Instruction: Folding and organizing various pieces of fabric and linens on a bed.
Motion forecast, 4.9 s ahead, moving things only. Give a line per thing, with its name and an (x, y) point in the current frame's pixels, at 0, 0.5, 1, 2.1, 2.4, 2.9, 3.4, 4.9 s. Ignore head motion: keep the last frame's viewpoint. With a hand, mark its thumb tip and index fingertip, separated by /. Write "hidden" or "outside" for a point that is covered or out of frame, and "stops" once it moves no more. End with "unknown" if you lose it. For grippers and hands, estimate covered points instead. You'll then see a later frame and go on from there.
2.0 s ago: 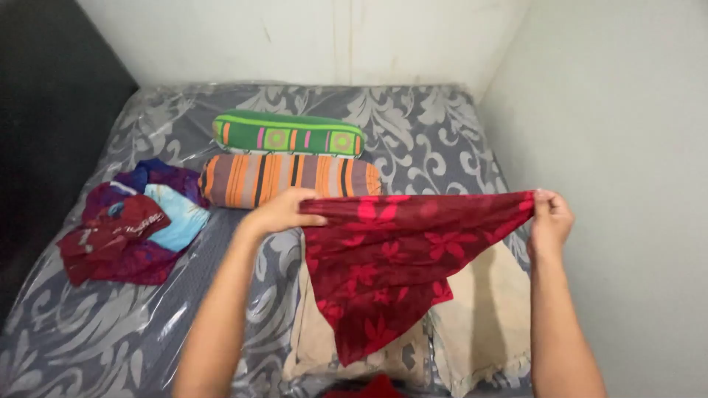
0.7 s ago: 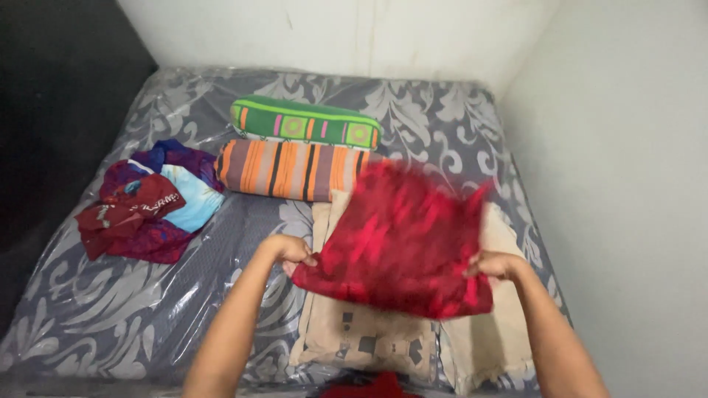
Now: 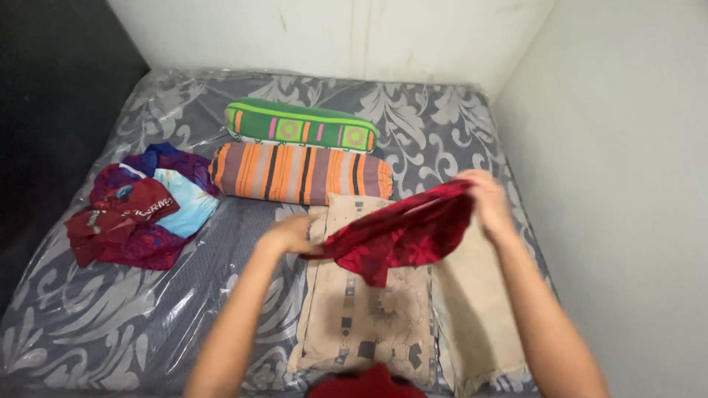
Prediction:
red floral pillowcase: (404, 234) (366, 244) (323, 247) outside (243, 370) (180, 196) (230, 249) (237, 262)
left hand: (315, 250)/(318, 222) (341, 191)/(343, 187) (203, 196)/(189, 182) (39, 392)/(52, 390) (136, 292)/(146, 273) (42, 189)/(48, 174) (144, 310)/(152, 298) (211, 316)/(212, 313)
right hand: (466, 189)/(455, 181) (350, 242)/(374, 219) (375, 265)/(365, 252) (316, 393)/(319, 384) (299, 274)/(302, 271) (263, 185)/(258, 174) (280, 305)/(277, 292) (289, 312)/(283, 320)

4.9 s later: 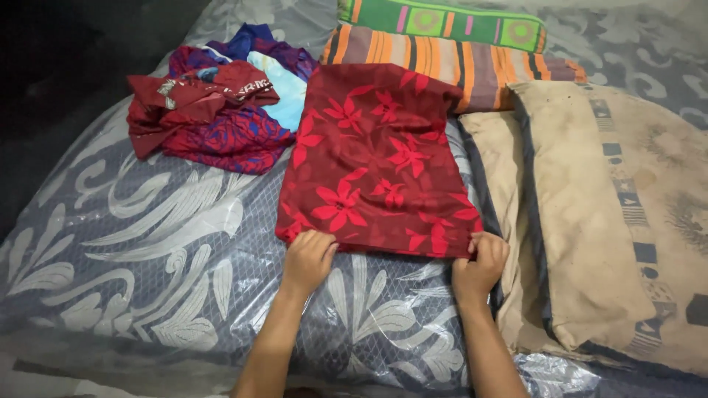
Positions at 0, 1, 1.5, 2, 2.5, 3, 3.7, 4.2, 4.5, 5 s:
red floral pillowcase: (376, 166) (374, 175) (372, 183) (371, 184) (376, 182) stops
beige pillow with cartoon figures: (631, 221) (631, 221) (677, 214) (654, 127) (671, 121) (691, 113) (691, 113) outside outside (667, 205)
beige pillow with navy underside: (500, 199) (500, 199) (516, 167) (559, 148) (604, 155) (654, 163) stops
left hand: (336, 245)/(335, 242) (402, 234)/(389, 216) (429, 223)/(420, 197) (425, 225)/(416, 198) (433, 219)/(423, 194) stops
right hand: (472, 249)/(469, 257) (463, 274)/(460, 236) (521, 249)/(539, 216) (652, 193)/(628, 175) unknown

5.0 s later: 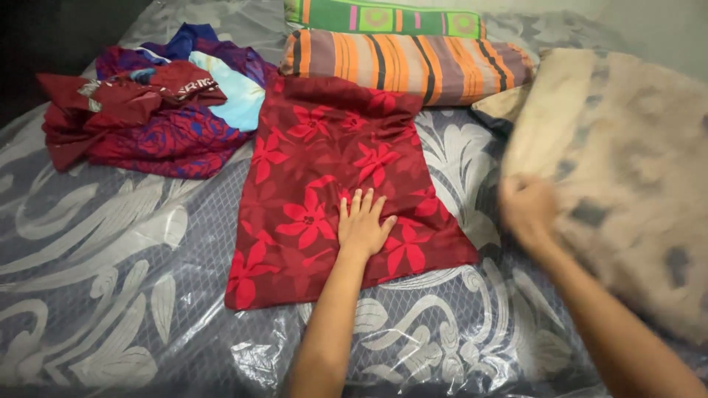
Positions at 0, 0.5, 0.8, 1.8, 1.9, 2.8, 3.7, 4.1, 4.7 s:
red floral pillowcase: (341, 186) (311, 187) (305, 189) (337, 151) (336, 151) (330, 128) (336, 136) (340, 138) (335, 129)
beige pillow with cartoon figures: (619, 182) (500, 286) (499, 297) (410, 306) (405, 303) (371, 286) stops
left hand: (395, 217)/(383, 197) (367, 236)/(360, 213) (353, 238)/(346, 215) (389, 223)/(352, 178) (381, 247)/(349, 210) (408, 126)/(403, 122) (326, 156)/(323, 160) (293, 151)/(299, 142) (362, 166)/(361, 161)
right hand: (514, 180)/(511, 201) (417, 354)/(413, 342) (458, 224)/(465, 206) (418, 191)/(426, 182) (424, 187)/(432, 190) (412, 175)/(432, 144) (380, 140)/(383, 138) (405, 162)/(403, 152) (389, 173)/(394, 153)

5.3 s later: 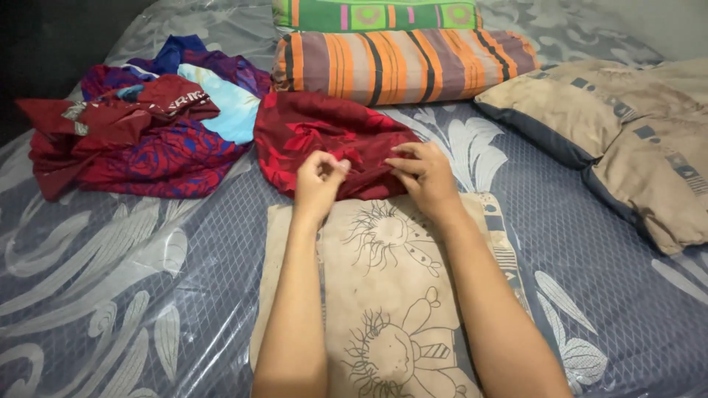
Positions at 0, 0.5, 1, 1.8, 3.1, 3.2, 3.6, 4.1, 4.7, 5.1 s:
red floral pillowcase: (337, 142) (335, 145) (342, 150) (356, 142) (356, 149) (357, 147) (356, 148) (359, 149) stops
left hand: (348, 165)/(341, 165) (303, 161)/(308, 160) (312, 146)/(316, 145) (367, 150)/(357, 136) (301, 169)/(303, 142) (289, 167)/(280, 144) (315, 183)/(307, 176) (282, 182)/(277, 170) (309, 190)/(295, 167) (282, 185)/(274, 167)
right hand: (393, 169)/(387, 164) (385, 181)/(377, 174) (386, 175)/(373, 165) (393, 157)/(392, 147) (467, 156)/(470, 154) (466, 158)/(466, 157) (468, 153)/(460, 153) (473, 153)/(474, 157) (479, 152)/(472, 156) (472, 161)/(468, 166)

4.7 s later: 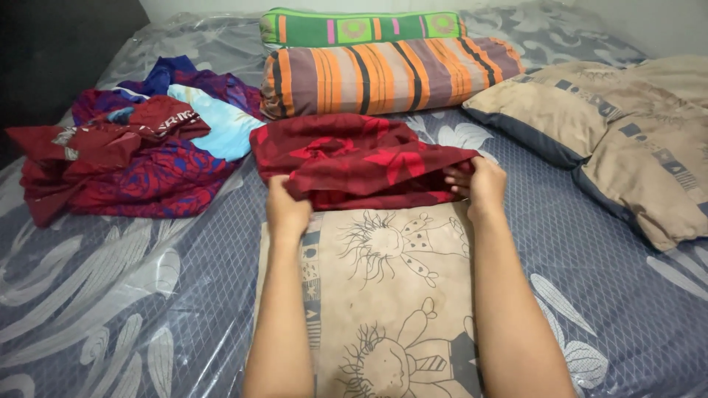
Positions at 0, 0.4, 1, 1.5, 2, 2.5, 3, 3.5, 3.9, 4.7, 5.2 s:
red floral pillowcase: (354, 161) (350, 165) (352, 167) (349, 164) (347, 169) (373, 123) (347, 154) (356, 159) (353, 155) (345, 150) (350, 154)
beige pillow with cartoon figures: (385, 310) (385, 310) (379, 300) (383, 295) (383, 299) (380, 259) (374, 284) (376, 285) (376, 286) stops
left hand: (305, 203)/(290, 181) (277, 199)/(268, 182) (309, 196)/(297, 174) (273, 209)/(271, 204) (269, 224)/(268, 219) (244, 120)/(237, 100) (260, 209)/(259, 206) (282, 215)/(284, 215) (270, 200)/(265, 197) (270, 188)/(273, 182) (269, 188)/(271, 181)
right hand: (471, 158)/(464, 162) (465, 167)/(461, 173) (470, 176)/(465, 176) (441, 180)/(438, 181) (468, 196)/(468, 197) (501, 148)/(499, 142) (463, 187)/(465, 189) (468, 186)/(468, 183) (473, 188)/(476, 185) (479, 186)/(467, 177) (467, 200)/(468, 192)

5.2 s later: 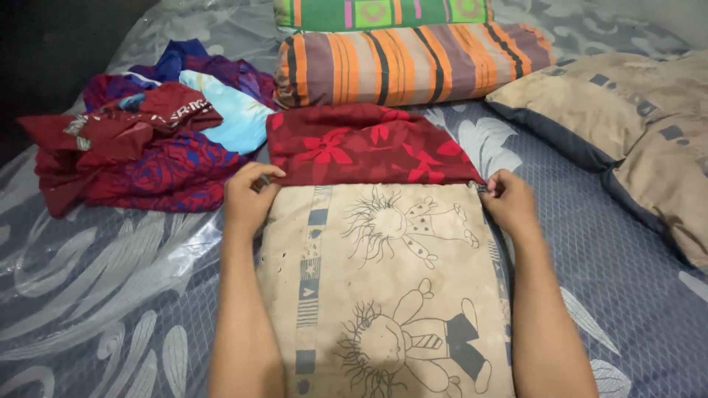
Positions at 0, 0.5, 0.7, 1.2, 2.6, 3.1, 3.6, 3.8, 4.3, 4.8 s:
left hand: (281, 181)/(283, 174) (276, 207)/(280, 198) (278, 203)/(273, 204) (268, 197)/(264, 181) (288, 210)/(276, 216) (278, 205)/(282, 196) (285, 215)/(279, 211) (267, 200)/(273, 197) (280, 214)/(268, 221) (281, 232)/(268, 226)
right hand: (485, 196)/(487, 189) (481, 196)/(476, 181) (478, 196)/(483, 193) (477, 189)/(476, 184) (471, 191)/(464, 185) (474, 199)/(467, 196) (479, 198)/(469, 197) (482, 197)/(472, 202) (484, 197)/(477, 191) (484, 227)/(480, 211)

